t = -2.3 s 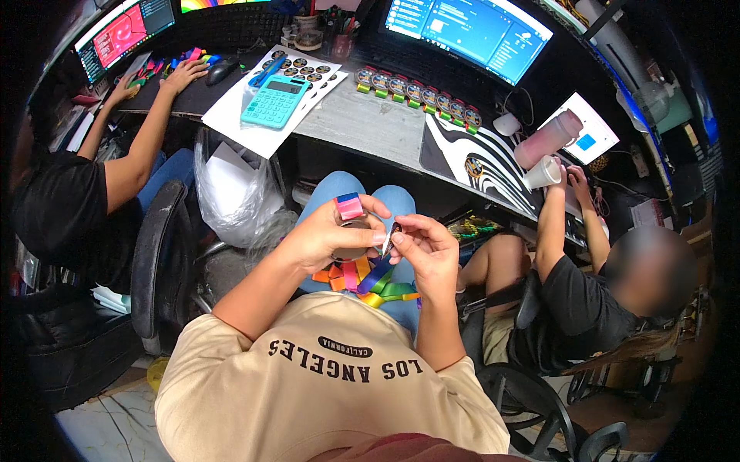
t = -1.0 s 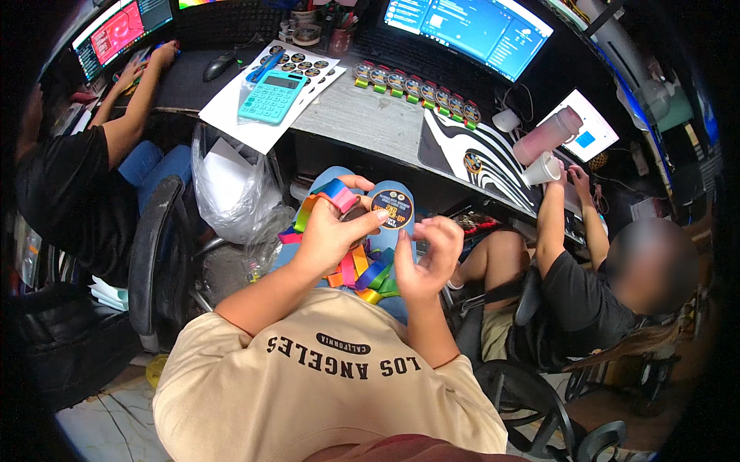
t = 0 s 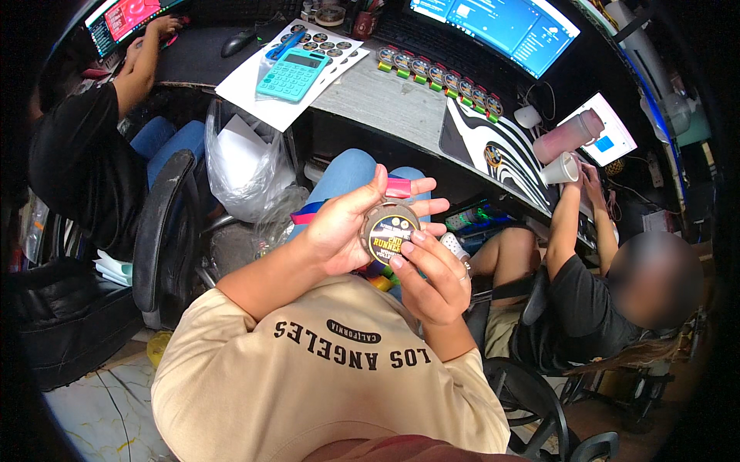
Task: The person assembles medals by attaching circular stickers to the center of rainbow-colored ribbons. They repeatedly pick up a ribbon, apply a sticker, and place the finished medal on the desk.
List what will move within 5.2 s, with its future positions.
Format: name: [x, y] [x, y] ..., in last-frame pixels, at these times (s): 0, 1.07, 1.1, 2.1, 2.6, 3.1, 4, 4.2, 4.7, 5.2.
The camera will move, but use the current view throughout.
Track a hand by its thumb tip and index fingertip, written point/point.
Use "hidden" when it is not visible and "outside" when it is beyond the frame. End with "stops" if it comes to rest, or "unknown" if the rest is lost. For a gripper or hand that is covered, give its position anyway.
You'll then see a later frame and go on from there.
medal with rainbow ribbon: [388, 231] [387, 237] [387, 237] [389, 227] [382, 208] [369, 195] [377, 201] [369, 191] [374, 198] [373, 250]
round black printed sticker: [392, 238] [388, 239] [388, 239] [388, 231] [384, 210] [369, 195] [379, 201] [369, 191] [374, 198] [373, 251]
white sticker backing paper: hidden hidden hidden hidden [412, 258] [471, 139] stops
left hand: [377, 163]/[431, 186] [377, 168]/[431, 190] [377, 168]/[431, 190] [405, 201]/[424, 181] [395, 189]/[403, 171] [349, 142]/[396, 153] [361, 150]/[408, 164] [350, 140]/[398, 149] [354, 142]/[402, 158] [396, 220]/[405, 248]
right hand: [401, 262]/[395, 260] [394, 262]/[393, 258] [392, 261]/[392, 257] [403, 249]/[397, 242] [417, 270]/[420, 264] [434, 178]/[436, 157] [348, 237]/[356, 195] [370, 237]/[373, 201] [394, 242]/[400, 204] [414, 157]/[380, 164]

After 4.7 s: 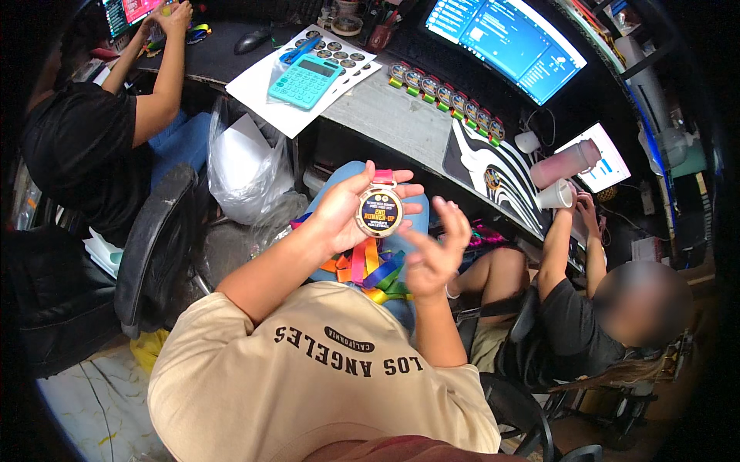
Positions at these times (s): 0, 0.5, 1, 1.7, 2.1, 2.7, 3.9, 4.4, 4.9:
medal with rainbow ribbon: [379, 213] [377, 264] [374, 290] [371, 298] [369, 283] [340, 284] [345, 280] [336, 267] [375, 235]
round black printed sticker: [379, 213] [377, 265] hidden hidden hidden hidden hidden hidden hidden
left hand: [365, 156]/[409, 176] [402, 236]/[407, 263] [391, 262]/[422, 257] [495, 198]/[498, 223] [467, 189]/[457, 227] [452, 185]/[447, 224] [433, 183]/[428, 219] [439, 168]/[432, 200] [431, 174]/[445, 156]
right hand: [399, 258]/[406, 221] [424, 177]/[390, 181] [555, 94]/[530, 68] [605, 131]/[612, 95] [476, 205]/[500, 193] [455, 218]/[477, 208] [471, 203]/[477, 202] [442, 206]/[444, 205] [378, 232]/[382, 216]

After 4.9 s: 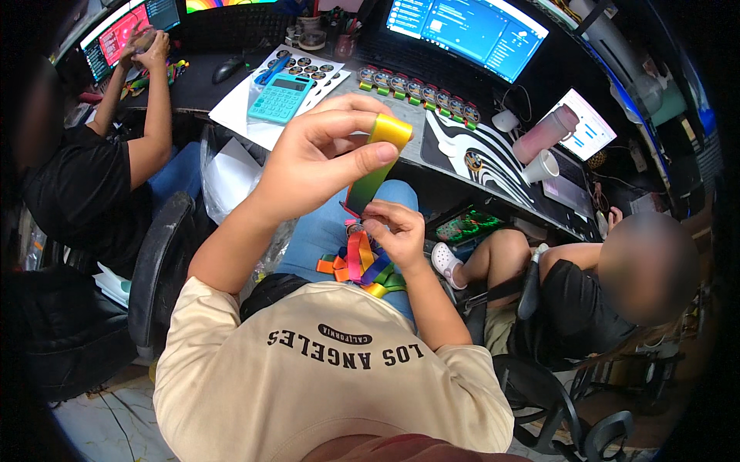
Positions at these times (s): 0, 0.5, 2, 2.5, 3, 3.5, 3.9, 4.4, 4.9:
medal with rainbow ribbon: [354, 225] [344, 237] [389, 261] [396, 207] [395, 187] [381, 117] [364, 107] [362, 105] [362, 100]
round black printed sticker: hidden hidden [389, 261] [396, 209] [395, 187] [381, 117] [364, 107] [362, 105] [362, 100]
left hand: [385, 155]/[397, 137] [398, 157]/[407, 135] [369, 227]/[407, 206] [389, 198]/[405, 162] [381, 193]/[397, 168] [360, 132]/[364, 122] [373, 139]/[369, 121] stops
right hand: [362, 225]/[365, 209] [352, 228]/[358, 218] [423, 222]/[415, 211] [403, 209]/[416, 181] [403, 184]/[422, 156] [383, 116]/[396, 113] [368, 106]/[379, 104] [367, 102]/[376, 103] [382, 86]/[393, 86]

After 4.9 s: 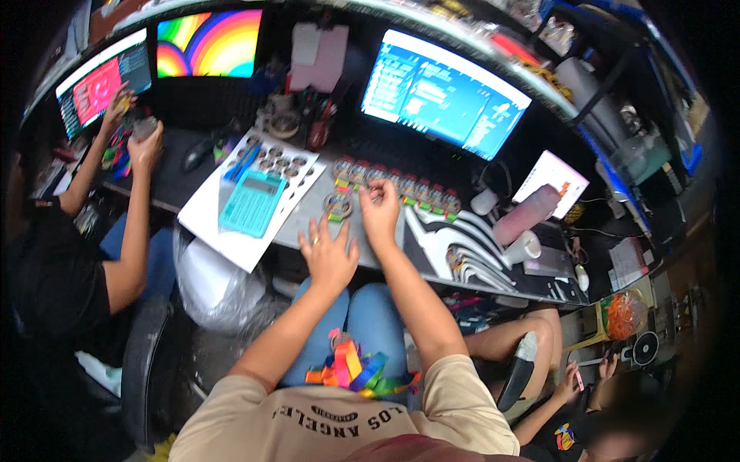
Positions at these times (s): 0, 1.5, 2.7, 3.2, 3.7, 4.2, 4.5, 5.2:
medal with rainbow ribbon: [341, 341] [341, 341] [341, 341] [344, 341] [349, 338] [322, 391] [346, 375] [354, 376]
round black printed sticker: [456, 259] [456, 259] [456, 253] [439, 272] [408, 319] [391, 344] [385, 352] [385, 361]
left hand: [354, 243]/[345, 224] [349, 260]/[343, 240] [336, 291]/[338, 273] [333, 339]/[325, 337] [333, 326]/[333, 324] [321, 351]/[343, 389] [355, 363]/[361, 354] [369, 365]/[369, 343]
right hand: [360, 187]/[371, 185] outside/[487, 12] [449, 255]/[461, 248] [442, 273]/[448, 267] [411, 317]/[415, 300] [395, 340]/[391, 326] [392, 357]/[393, 334] [388, 366]/[390, 344]

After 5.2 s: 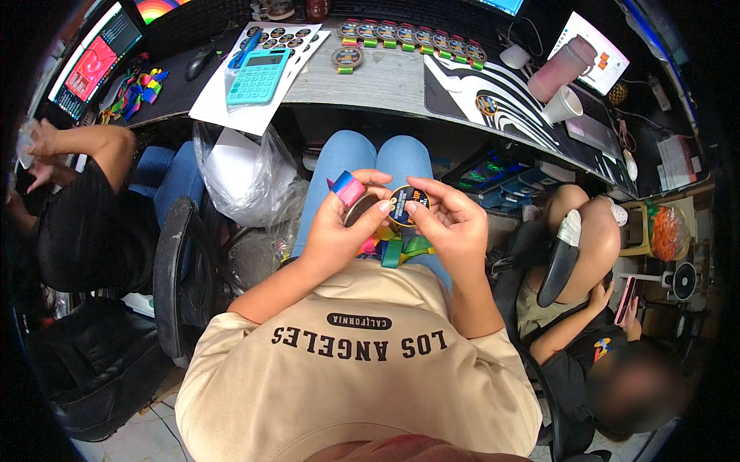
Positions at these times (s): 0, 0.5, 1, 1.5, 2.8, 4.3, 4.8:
left hand: [386, 206]/[385, 180] [388, 210]/[383, 180] [388, 210]/[382, 182] [378, 212]/[377, 180] [383, 221]/[380, 184] [386, 214]/[375, 174] [347, 166]/[389, 172]
right hand: [409, 208]/[410, 181] [407, 210]/[411, 183] [404, 214]/[408, 187] [406, 215]/[410, 185] [401, 219]/[402, 195] [414, 209]/[417, 199] [421, 215]/[420, 205]

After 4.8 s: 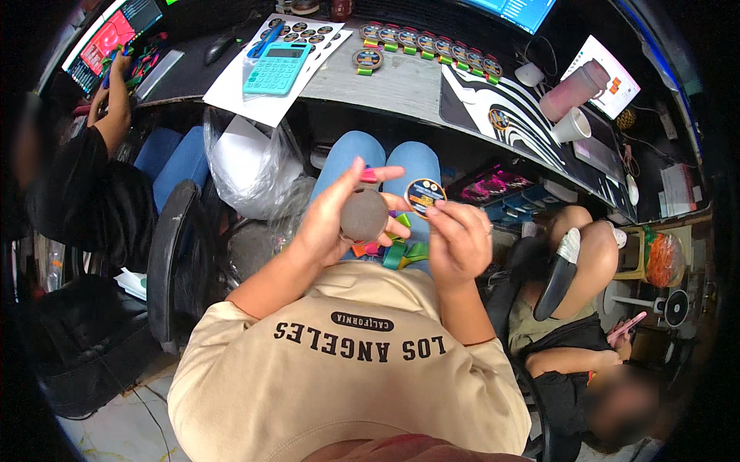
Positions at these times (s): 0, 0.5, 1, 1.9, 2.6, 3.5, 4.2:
medal with rainbow ribbon: [363, 215] [385, 229] [385, 230] [384, 231] [377, 228] [363, 199] [363, 186]
round black printed sticker: [425, 198] [387, 237] [386, 235] [385, 235] [377, 230] [363, 199] [363, 186]
white sticker backing paper: hidden hidden hidden hidden hidden [473, 117] [458, 88]
left hand: [363, 164]/[402, 175] [361, 161]/[423, 187] unknown
right hand: [429, 220]/[431, 210] [397, 263]/[394, 251] [397, 258]/[394, 250] [395, 257]/[393, 246] [389, 248]/[388, 240] [466, 121]/[473, 105] [359, 246]/[355, 204]

